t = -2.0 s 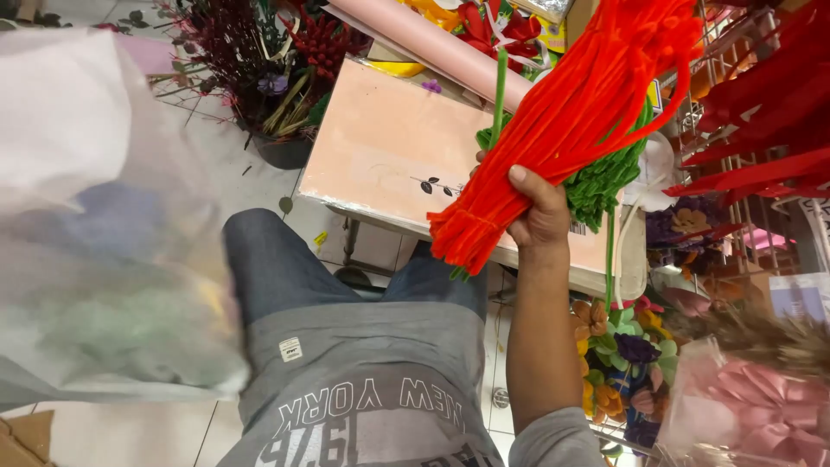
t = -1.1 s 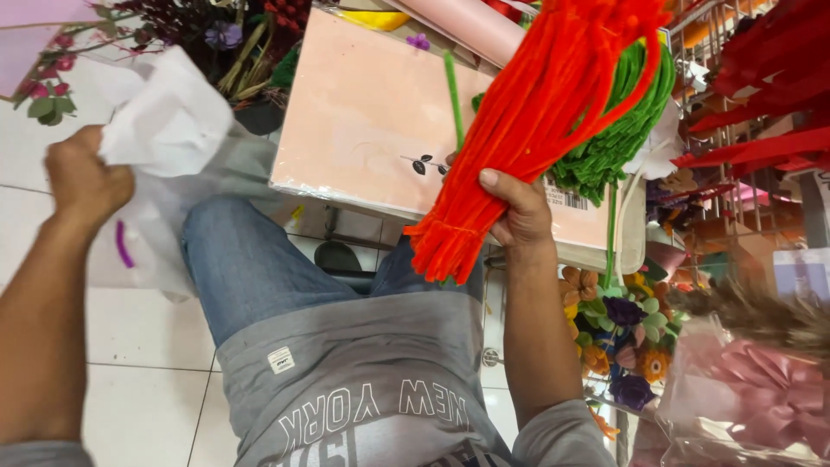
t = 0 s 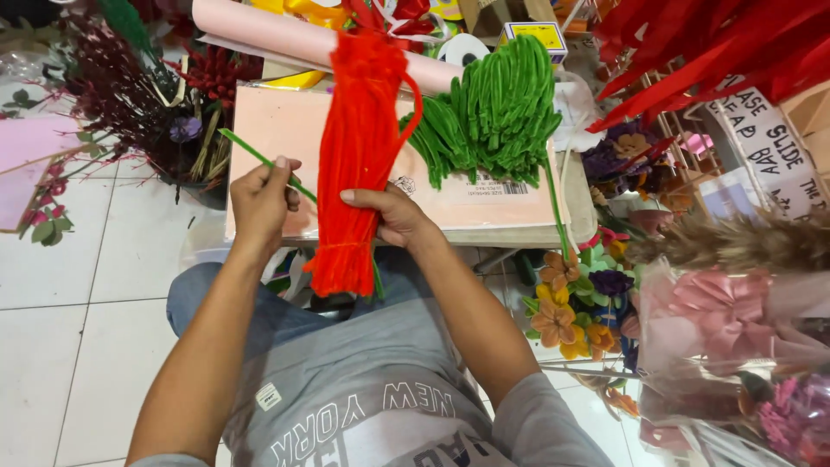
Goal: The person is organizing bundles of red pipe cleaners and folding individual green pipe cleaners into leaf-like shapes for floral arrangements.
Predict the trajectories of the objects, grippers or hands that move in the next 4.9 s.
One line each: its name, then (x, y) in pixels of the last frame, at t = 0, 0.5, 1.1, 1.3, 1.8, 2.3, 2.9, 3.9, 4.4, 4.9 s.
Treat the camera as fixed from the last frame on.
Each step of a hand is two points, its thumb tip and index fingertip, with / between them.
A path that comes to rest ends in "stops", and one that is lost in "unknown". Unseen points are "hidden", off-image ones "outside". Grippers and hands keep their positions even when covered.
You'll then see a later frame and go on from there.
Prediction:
bundle of red pipe cleaners: (357, 162) (291, 153) (272, 167) (289, 163) (299, 146) (295, 156) stops
small bunch of green pipe cleaners: (305, 192) (377, 262) (408, 212) (471, 222) (454, 200) (399, 229) (387, 269) (383, 292) (378, 283) (376, 284)
left hand: (279, 159)/(295, 165) (330, 180)/(317, 169) (293, 175)/(294, 166) (313, 160)/(294, 164) (316, 169)/(266, 133) (392, 239)/(393, 230) (374, 271)/(376, 268) (384, 266)/(377, 260) (377, 257)/(372, 254) (372, 246)/(373, 247)
right hand: (338, 195)/(337, 178) (310, 226)/(324, 175) (405, 208)/(401, 191) (478, 190)/(477, 180) (457, 197)/(445, 188) (400, 226)/(395, 222) (389, 280)/(379, 263) (387, 252)/(374, 246) (388, 263)/(373, 269) (372, 268)/(360, 277)

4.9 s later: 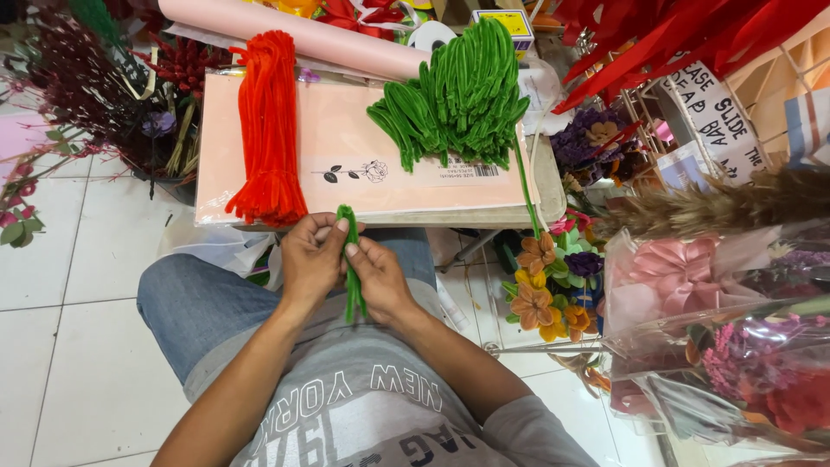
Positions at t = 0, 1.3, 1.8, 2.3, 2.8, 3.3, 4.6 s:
small bunch of green pipe cleaners: (350, 259) (340, 238) (339, 228) (336, 213) (326, 217) (339, 218) (360, 268)
left hand: (346, 220)/(347, 222) (329, 195)/(349, 193) (338, 193)/(353, 219) (354, 219)/(362, 231) (351, 221)/(366, 242) (330, 205)/(345, 230) (352, 271)/(356, 268)
right hand: (347, 245)/(335, 253) (353, 262)/(333, 280) (351, 257)/(335, 272) (344, 252)/(346, 245) (344, 253)/(342, 283) (353, 256)/(336, 276) (364, 267)/(365, 292)

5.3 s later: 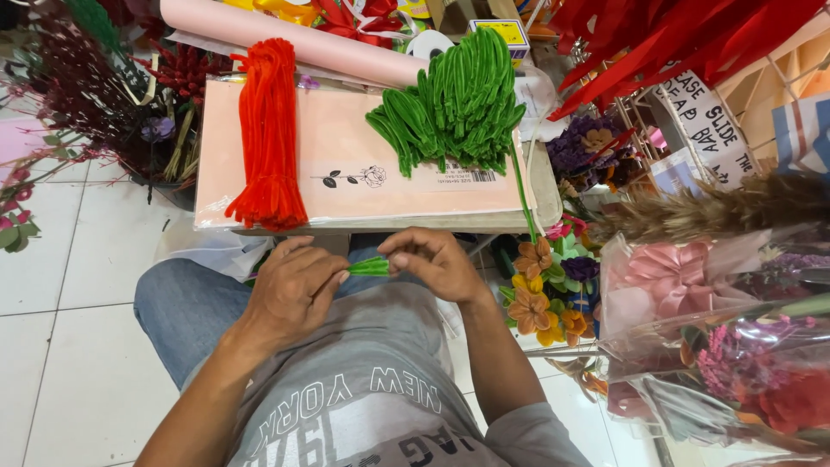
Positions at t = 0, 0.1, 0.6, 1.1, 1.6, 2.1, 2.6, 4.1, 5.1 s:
small bunch of green pipe cleaners: (366, 267) (367, 270) (363, 271) (364, 276) (341, 242) (361, 266) (347, 248) (363, 219) (370, 237)
left hand: (345, 272)/(350, 273) (347, 274)/(351, 274) (349, 277)/(356, 278) (356, 278)/(367, 282) (338, 243)/(342, 243) (351, 270)/(358, 267) (340, 255)/(341, 254) (362, 253)/(366, 253) (365, 273)/(364, 261)
right hand: (391, 258)/(380, 249) (388, 264)/(378, 256) (389, 270)/(380, 261) (384, 253)/(372, 256) (353, 256)/(352, 254) (357, 250)/(353, 253) (348, 244)/(349, 245) (349, 270)/(349, 275) (372, 220)/(364, 221)

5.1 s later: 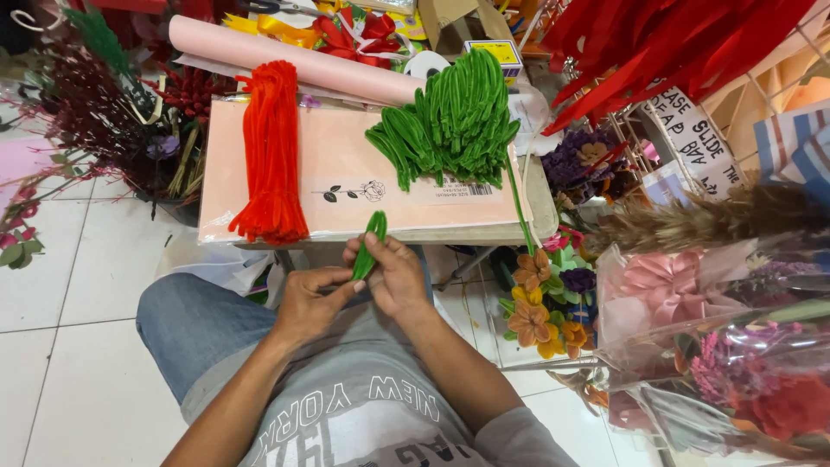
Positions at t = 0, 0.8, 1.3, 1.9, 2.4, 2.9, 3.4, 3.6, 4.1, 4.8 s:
small bunch of green pipe cleaners: (368, 249) (360, 264) (369, 261) (368, 274) (350, 268) (338, 254) (339, 247) (335, 236) (336, 229) (409, 108)
left hand: (363, 284)/(362, 273) (361, 276)/(363, 272) (368, 287)/(371, 274) (365, 290)/(358, 277) (363, 244)/(364, 252) (331, 217)/(334, 231) (347, 236)/(353, 244) (326, 214)/(343, 232) (352, 255)/(357, 269) (367, 282)/(369, 279)
right hand: (370, 233)/(362, 234) (360, 236)/(354, 234) (373, 228)/(360, 235) (361, 236)/(350, 243) (358, 259)/(348, 226) (349, 277)/(334, 289) (347, 275)/(333, 287) (348, 279)/(335, 294) (346, 277)/(341, 299) (436, 151)/(434, 144)

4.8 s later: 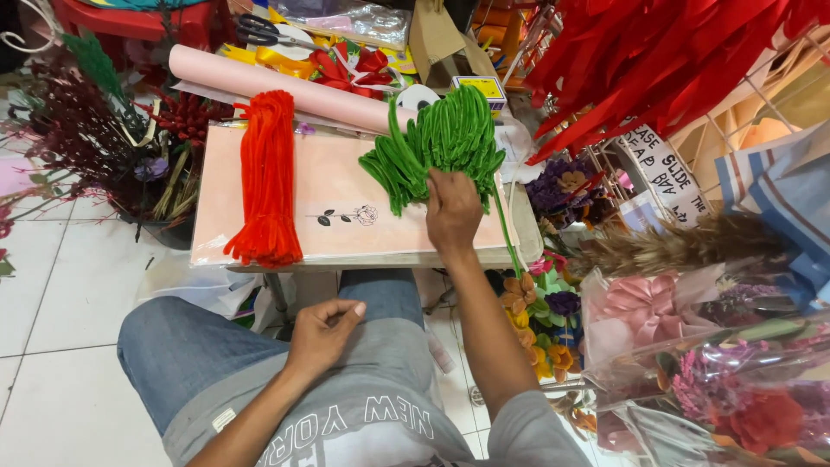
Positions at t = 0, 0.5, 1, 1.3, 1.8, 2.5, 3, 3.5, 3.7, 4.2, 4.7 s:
bundle of red pipe cleaners: (267, 178) (267, 178) (269, 176) (251, 177) (267, 203) (223, 204) (190, 207) (183, 220) (165, 208) (281, 238) (303, 263)
single bent red pipe cleaner: hidden hidden hidden hidden (210, 174) (154, 183) (103, 204) (91, 250) (87, 243) (201, 225) (245, 231)
left hand: (362, 307)/(363, 304) (335, 280)/(339, 280) (295, 214)/(236, 185) (281, 208)/(257, 204) (293, 264)/(280, 234) (304, 264)/(279, 248) (266, 251)/(248, 252) (242, 250)/(234, 245) (222, 245)/(216, 227) (323, 312)/(301, 284) (326, 325)/(312, 306)
right hand: (428, 181)/(426, 174) (420, 191)/(427, 180) (378, 215)/(376, 202) (389, 213)/(388, 212) (403, 174)/(405, 169) (299, 303)/(291, 281) (295, 378)/(324, 368) (311, 383)/(349, 377) (323, 384)/(354, 382) (324, 305)/(313, 299) (356, 260)/(356, 244)

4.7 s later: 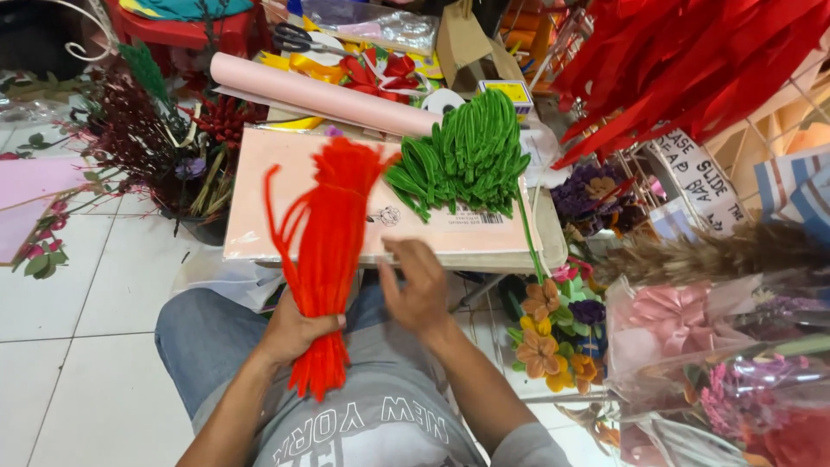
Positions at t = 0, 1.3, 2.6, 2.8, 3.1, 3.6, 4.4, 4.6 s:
bundle of red pipe cleaners: (327, 259) (319, 323) (98, 247) (171, 177) (278, 151) (287, 165) (301, 163) (304, 166)
single bent red pipe cleaner: (274, 227) hidden hidden hidden hidden hidden (255, 137) (259, 125)
left hand: (346, 322)/(334, 302) (278, 371)/(291, 341) (152, 297)/(121, 286) (211, 230)/(187, 206) (290, 191)/(247, 167) (304, 189)/(268, 152) (288, 163)/(264, 156) (290, 169)/(283, 159)
right hand: (377, 258)/(378, 242) (473, 195)/(472, 195) (447, 308)/(444, 295) (447, 305)/(438, 293) (445, 307)/(438, 292) (382, 213)/(376, 185) (352, 202)/(357, 171) (309, 201)/(321, 171)

